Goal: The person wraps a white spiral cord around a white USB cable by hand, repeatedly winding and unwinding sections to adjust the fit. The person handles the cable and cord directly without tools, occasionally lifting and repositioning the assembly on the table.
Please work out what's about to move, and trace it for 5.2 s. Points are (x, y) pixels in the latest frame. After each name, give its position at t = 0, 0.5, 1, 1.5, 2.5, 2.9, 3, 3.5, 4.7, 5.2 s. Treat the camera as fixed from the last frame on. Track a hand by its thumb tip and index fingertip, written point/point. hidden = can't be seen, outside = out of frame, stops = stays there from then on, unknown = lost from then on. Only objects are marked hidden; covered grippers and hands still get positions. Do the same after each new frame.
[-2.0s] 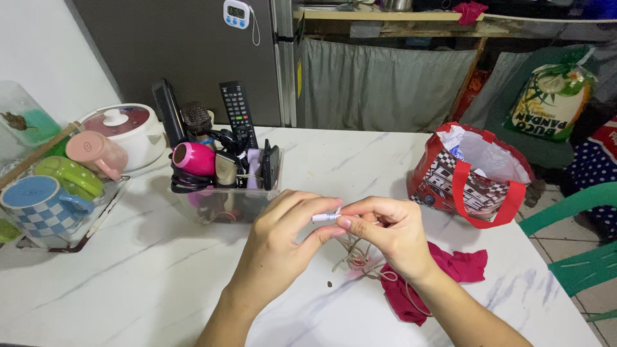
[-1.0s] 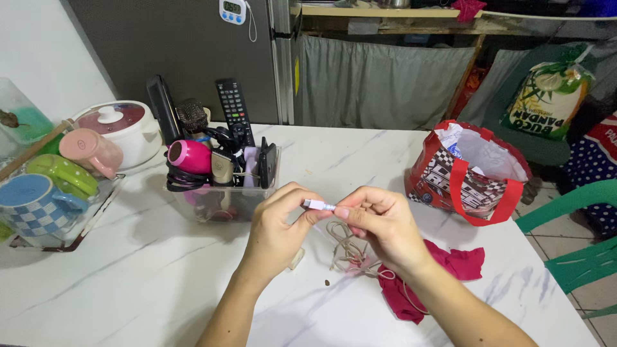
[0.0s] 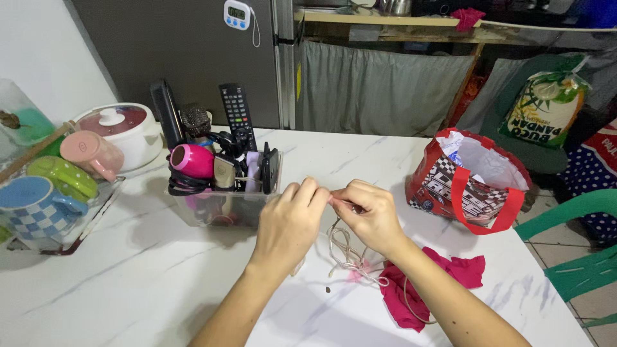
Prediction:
white spiral cord: (331, 198) (329, 197) (334, 194) (338, 180) (344, 194) (336, 196) (337, 198) (338, 199) (334, 192) (337, 201)
left hand: (319, 205)/(322, 200) (334, 193)/(322, 196) (334, 190)/(337, 187) (330, 187)/(326, 182) (320, 200)/(343, 187) (320, 197)/(320, 181) (327, 200)/(329, 189) (330, 199)/(336, 197) (328, 195)/(324, 191) (332, 206)/(332, 201)
right hand: (332, 201)/(334, 196) (333, 209)/(335, 204) (345, 199)/(343, 197) (350, 184)/(346, 185) (341, 204)/(341, 197) (342, 201)/(341, 191) (341, 203)/(340, 192) (344, 201)/(342, 191) (342, 201)/(341, 191) (341, 193)/(337, 191)

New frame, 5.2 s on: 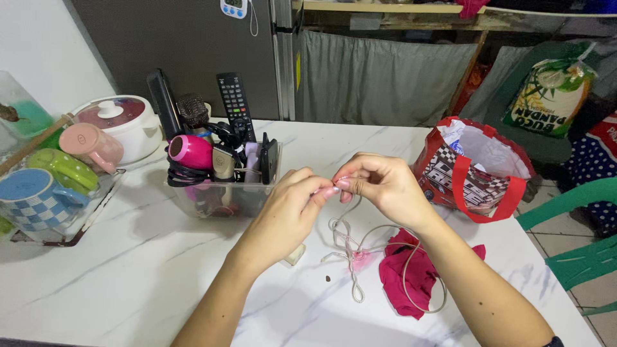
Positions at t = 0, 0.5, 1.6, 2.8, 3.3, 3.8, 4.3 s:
white USB cable: (343, 218) (364, 226) (355, 224) (348, 225) (347, 228) stops
white spiral cord: (337, 191) (339, 191) (340, 190) (344, 190) (343, 197) stops
right hand: (341, 183)/(337, 181) (344, 180)/(343, 183) (350, 197)/(349, 188) (354, 194)/(356, 187) (347, 207)/(351, 194) (351, 207)/(349, 200) (354, 210)/(352, 201)

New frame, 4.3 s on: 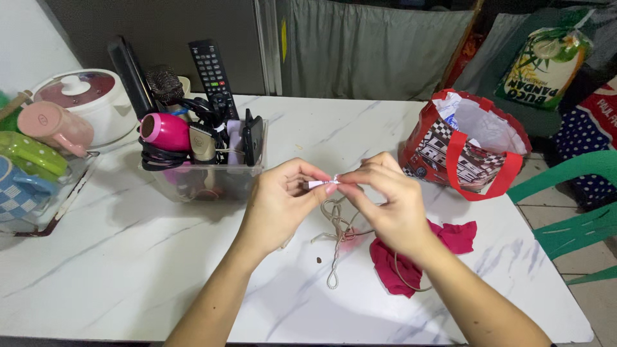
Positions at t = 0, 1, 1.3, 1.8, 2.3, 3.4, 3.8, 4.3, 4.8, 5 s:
white USB cable: (336, 212) (401, 133) (401, 152) (338, 203) (333, 218) (338, 216) (342, 194) (356, 178) (329, 219) (344, 200)
white spiral cord: (335, 181) (377, 91) (364, 122) (349, 208) (343, 215) (363, 164) (349, 209) (352, 183) (340, 240) (389, 265)
left hand: (330, 188)/(327, 180) (228, 120)/(217, 113) (311, 161)/(314, 144) (269, 165)/(270, 155) (248, 103)/(252, 92) (260, 111)/(261, 101) (284, 71)/(287, 61) (285, 61)/(288, 48) (265, 81)/(268, 69) (262, 93)/(265, 80)
right hand: (346, 193)/(344, 183) (488, 100)/(487, 100) (369, 131)/(385, 129) (383, 186)/(373, 182) (357, 233)/(343, 206) (387, 174)/(377, 165) (377, 178)/(365, 168) (353, 211)/(361, 182) (381, 261)/(373, 257) (427, 244)/(416, 238)

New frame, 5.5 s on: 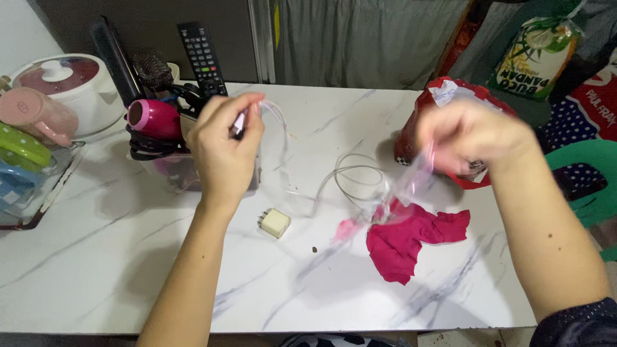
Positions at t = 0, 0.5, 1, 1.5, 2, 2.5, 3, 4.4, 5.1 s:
white USB cable: (330, 177) (347, 182) (343, 188) (345, 186) (345, 190) (351, 202) (346, 187) (328, 198) (329, 205)
white spiral cord: (400, 193) (323, 188) (315, 211) (336, 243) (469, 139) (317, 207) (315, 218) (325, 187) (330, 187)
left hand: (255, 107)/(258, 94) (310, 115)/(316, 103) (320, 98)/(323, 86) (296, 132)/(300, 123) (317, 152)/(322, 142) (335, 144)/(340, 134) (330, 139)/(334, 132) (316, 180)/(320, 169) (323, 190)/(326, 178)
right hand: (450, 158)/(433, 150) (321, 155)/(314, 149) (318, 241)/(320, 227) (364, 252)/(354, 242) (494, 112)/(489, 107) (322, 196)/(312, 192) (321, 249)/(314, 225) (345, 181)/(340, 176) (341, 189)/(340, 183)

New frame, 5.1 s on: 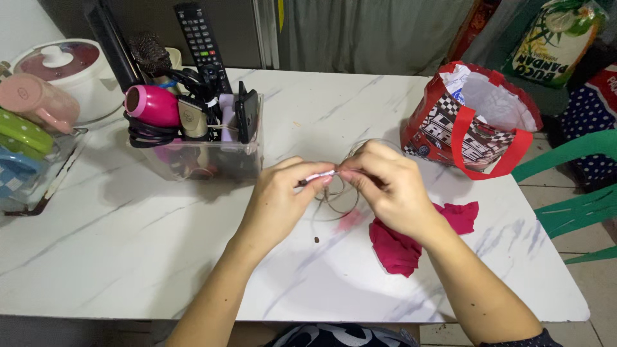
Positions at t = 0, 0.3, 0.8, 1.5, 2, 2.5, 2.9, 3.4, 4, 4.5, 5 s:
white USB cable: (333, 195) (333, 199) (336, 197) (348, 169) (327, 179) (328, 173) (348, 148) (345, 138) (344, 141) stops
white spiral cord: (334, 175) (332, 181) (336, 180) (312, 184) (330, 160) (331, 155) (341, 115) (349, 109) (352, 107) (343, 116) (354, 112)
left hand: (327, 179)/(330, 166) (331, 185)/(330, 169) (329, 183)/(333, 167) (305, 181)/(304, 176) (332, 163)/(328, 153) (326, 156)/(325, 148) (336, 120)/(334, 109) (339, 114)/(337, 106) (342, 110)/(338, 102) (344, 121)/(344, 109) (343, 110)/(343, 97)
right hand: (345, 178)/(344, 171) (345, 178)/(345, 173) (347, 170)/(341, 167) (313, 192)/(316, 184) (337, 163)/(341, 157) (338, 157)/(345, 156) (353, 128)/(357, 120) (360, 119)/(362, 109) (364, 119)/(362, 103) (358, 126)/(363, 110) (358, 125)/(360, 113)

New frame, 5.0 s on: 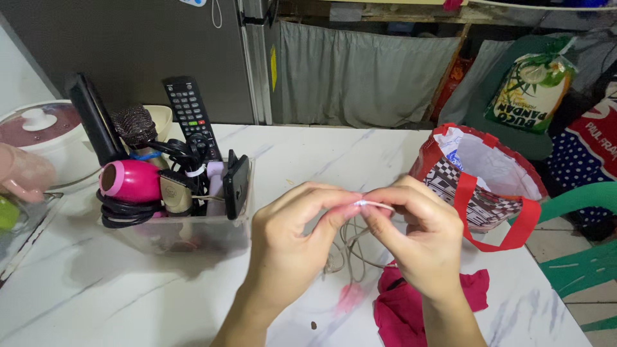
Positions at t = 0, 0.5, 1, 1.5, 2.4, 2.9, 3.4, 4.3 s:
white USB cable: (349, 239) (350, 240) (349, 234) (350, 263) (356, 271) (355, 250) (360, 257) (363, 271)
white spiral cord: (361, 203) (358, 199) (352, 194) (369, 219) (372, 225) (366, 225) (363, 218) (365, 230)
left hand: (350, 206)/(350, 194) (332, 210)/(349, 193) (346, 202)/(344, 189) (358, 229)/(353, 213) (363, 233)/(363, 217) (388, 254)/(376, 217) (362, 233)/(363, 212) (355, 246)/(359, 226)
right hand: (364, 213)/(366, 200) (358, 217)/(355, 214) (387, 215)/(397, 198) (376, 227)/(376, 213) (392, 234)/(384, 224) (395, 232)/(391, 219) (392, 224)/(388, 212) (383, 236)/(390, 224)

